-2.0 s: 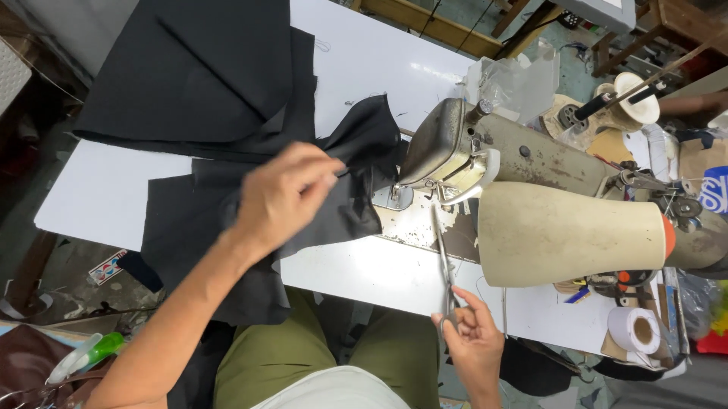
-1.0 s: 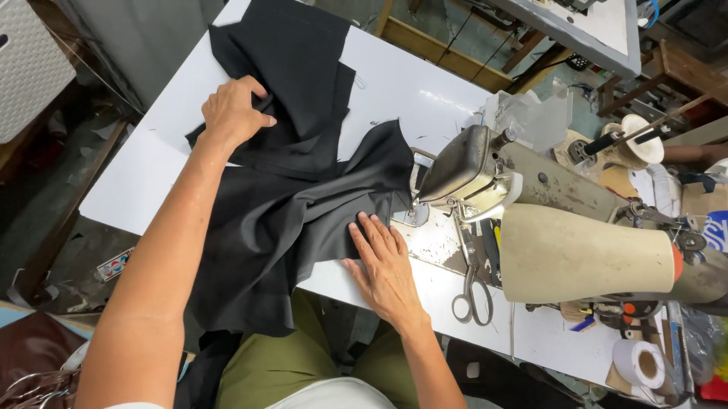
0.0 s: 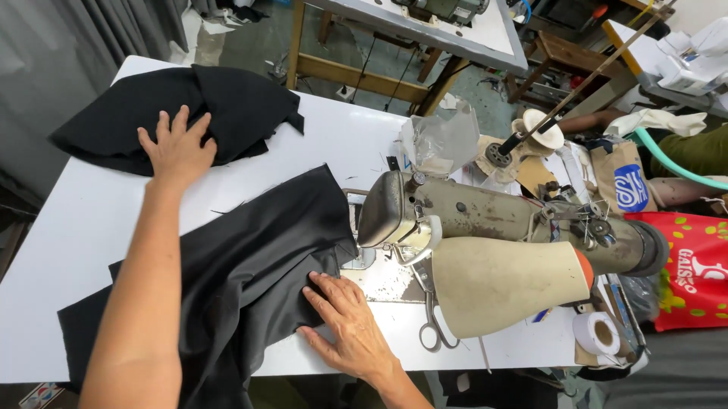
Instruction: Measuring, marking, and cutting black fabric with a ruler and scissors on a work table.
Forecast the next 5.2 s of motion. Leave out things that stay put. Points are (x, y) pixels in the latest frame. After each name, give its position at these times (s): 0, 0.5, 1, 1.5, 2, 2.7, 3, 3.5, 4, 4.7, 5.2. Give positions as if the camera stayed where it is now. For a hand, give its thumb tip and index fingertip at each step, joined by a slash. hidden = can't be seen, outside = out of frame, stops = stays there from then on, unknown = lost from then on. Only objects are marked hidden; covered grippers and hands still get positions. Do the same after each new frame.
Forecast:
large black fabric panel: (233, 278) (217, 293) (152, 295) (143, 324) (163, 333) (186, 267) (205, 251) stops
left hand: (209, 138)/(208, 117) (171, 317)/(175, 277) outside/(289, 345) outside unknown
right hand: (298, 326)/(303, 290) (295, 332)/(301, 292) (320, 377)/(287, 369) (316, 322)/(281, 304) (282, 397)/(285, 385) (292, 359)/(322, 297) (316, 391)/(346, 319) (483, 330)/(480, 322) (501, 333)/(499, 322) (465, 311)/(466, 314) (474, 279)/(463, 253)

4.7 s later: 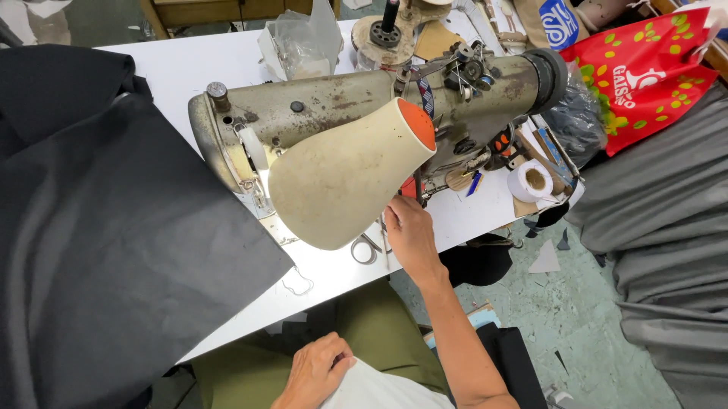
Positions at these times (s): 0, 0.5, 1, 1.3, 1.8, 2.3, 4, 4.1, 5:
clear plastic ruler: (386, 241) (386, 241) (437, 202) (535, 250) (471, 257) (306, 322) (335, 361) (322, 363) (168, 337)
white tailor's chalk: hidden hidden hidden hidden hidden hidden (384, 318) (379, 316) (336, 341)
left hand: (349, 358)/(343, 362) (348, 368)/(341, 374) (353, 377)/(358, 370) (395, 370)/(399, 364) (398, 337)/(406, 329) (316, 324)/(310, 305) outside/(317, 389) (290, 407)/(309, 392) (180, 320)/(196, 304)
right hand: (393, 211)/(393, 214) (387, 176)/(365, 155) (463, 212)/(459, 199) (672, 286)/(682, 285) (591, 257)/(598, 251) (379, 268)/(374, 263) (383, 291)/(343, 307) (378, 292)/(339, 309) (314, 349)/(306, 339)

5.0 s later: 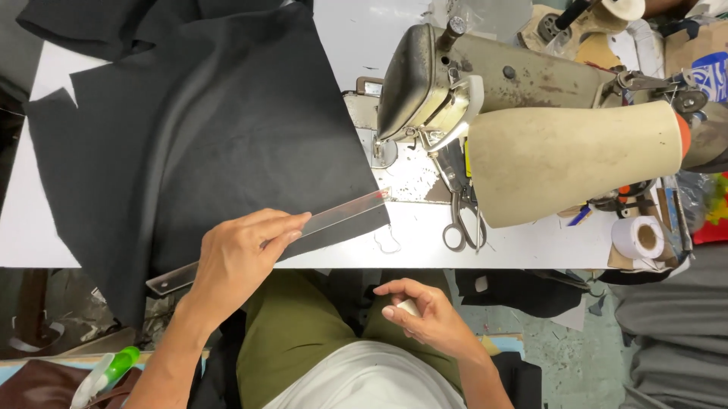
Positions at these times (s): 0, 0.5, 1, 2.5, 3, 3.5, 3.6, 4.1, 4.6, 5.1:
white tailor's chalk: (406, 308) (398, 303) (390, 305) (355, 319) (361, 268) (336, 246) (338, 256) (334, 302) (340, 286) (343, 235)
right hand: (385, 307)/(376, 294) (389, 312)/(379, 286) (384, 312)/(376, 295) (349, 321)/(345, 318) (361, 274)/(363, 268) (340, 252)/(341, 245) (341, 262)/(338, 256) (346, 304)/(331, 289) (336, 291)/(334, 287) (345, 244)/(348, 224)

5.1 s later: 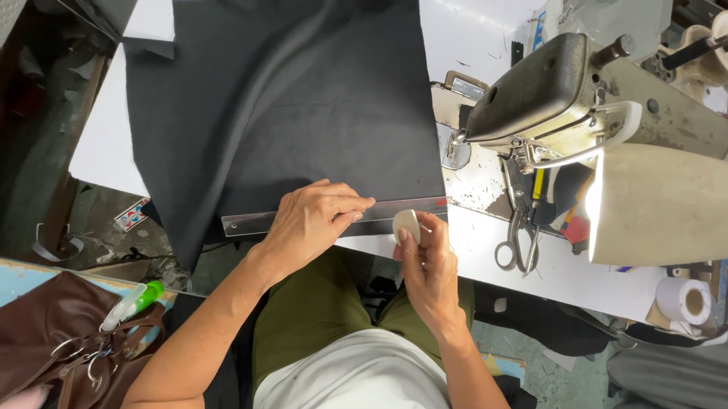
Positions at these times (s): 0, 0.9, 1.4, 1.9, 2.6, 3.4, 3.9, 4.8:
large black fabric panel: (284, 119) (284, 119) (284, 119) (284, 119) (284, 119) (284, 119) (287, 126) (326, 204)
clear plastic ruler: (336, 216) (334, 215) (336, 215) (335, 215) (335, 216) (336, 217) (296, 173) (311, 225)
white tailor's chalk: (406, 226) (391, 227) (398, 226) (393, 225) (392, 225) (391, 235) (424, 218) (408, 237)
left hand: (357, 211)/(370, 208) (359, 212)/(372, 208) (358, 211)/(369, 209) (358, 211)/(368, 209) (358, 211)/(369, 207) (358, 211)/(368, 208) (319, 170)/(326, 165) (332, 208)/(343, 197)
right hand: (407, 235)/(413, 216) (390, 233)/(392, 221) (400, 232)/(402, 221) (394, 232)/(395, 221) (393, 232)/(393, 221) (395, 241)/(394, 230) (424, 222)/(417, 217) (411, 240)/(407, 228)

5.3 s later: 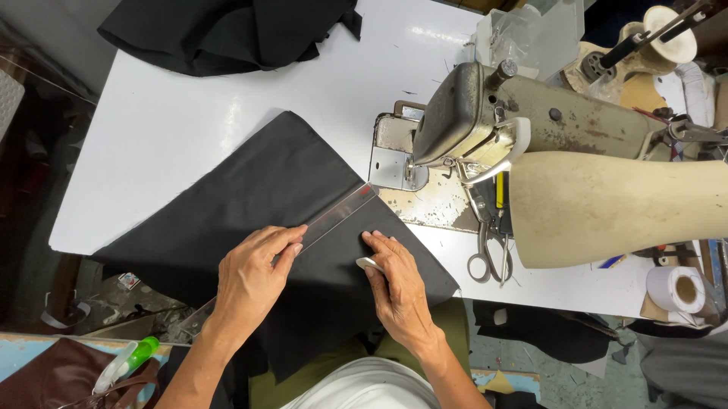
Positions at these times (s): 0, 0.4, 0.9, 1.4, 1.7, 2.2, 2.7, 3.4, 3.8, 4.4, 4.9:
large black fabric panel: (293, 241) (293, 241) (293, 241) (293, 241) (293, 241) (293, 241) (297, 259) (313, 269) (312, 278) stops
clear plastic ruler: (276, 261) (280, 257) (280, 256) (279, 256) (277, 257) (289, 217) (234, 237) (220, 227) (218, 226) stops
white tailor's chalk: (369, 265) (372, 253) (333, 233) (330, 235) (329, 236) (338, 240) (347, 246) (367, 274) (364, 275) (291, 217) (262, 201)
left hand: (293, 243)/(303, 232) (295, 242)/(304, 233) (294, 243)/(304, 235) (295, 242)/(304, 234) (296, 240)/(306, 230) (281, 220)/(311, 215) (249, 222)/(256, 190) (227, 213)/(243, 197) stops
right hand: (370, 267)/(367, 256) (372, 256)/(367, 251) (330, 239)/(334, 224) (329, 241)/(329, 228) (327, 240)/(329, 229) (332, 243)/(324, 232) (348, 248)/(350, 247) (368, 277)/(370, 274) (365, 279)/(366, 276) (295, 221)/(300, 209) (262, 202)/(264, 196)

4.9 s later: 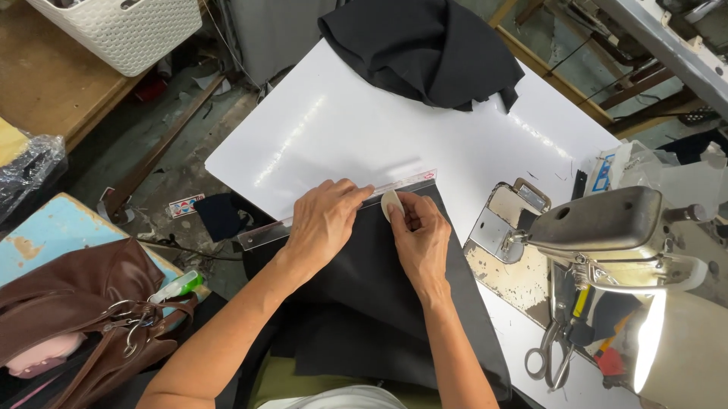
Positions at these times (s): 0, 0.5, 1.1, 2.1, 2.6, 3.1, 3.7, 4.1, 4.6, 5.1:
large black fabric panel: (375, 290) (375, 290) (375, 290) (325, 213) (341, 203) (375, 180) (360, 171) (334, 184) stops
clear plastic ruler: (339, 208) (339, 208) (342, 208) (339, 67) (340, 211) (355, 157) (374, 183) (368, 192) (372, 196) (375, 198)
white tailor's chalk: (391, 204) (391, 203) (389, 203) (434, 254) (437, 257) (447, 209) (448, 214) (449, 209) (438, 250) (417, 267)
left hand: (355, 200)/(370, 194) (354, 200)/(369, 194) (363, 206)/(374, 204) (314, 83)/(340, 81) (347, 210)/(344, 166) (365, 160)/(354, 116) (381, 240)/(384, 193) (387, 251)/(368, 189) (391, 260)/(374, 196) (397, 261)/(380, 196)
right hand: (392, 206)/(394, 201) (391, 206)/(393, 199) (389, 206)/(389, 201) (437, 258)/(432, 252) (438, 258)/(437, 251) (450, 212)/(451, 207) (449, 217)/(447, 208) (449, 214)/(450, 206) (438, 251)/(443, 244) (417, 268)/(421, 255)

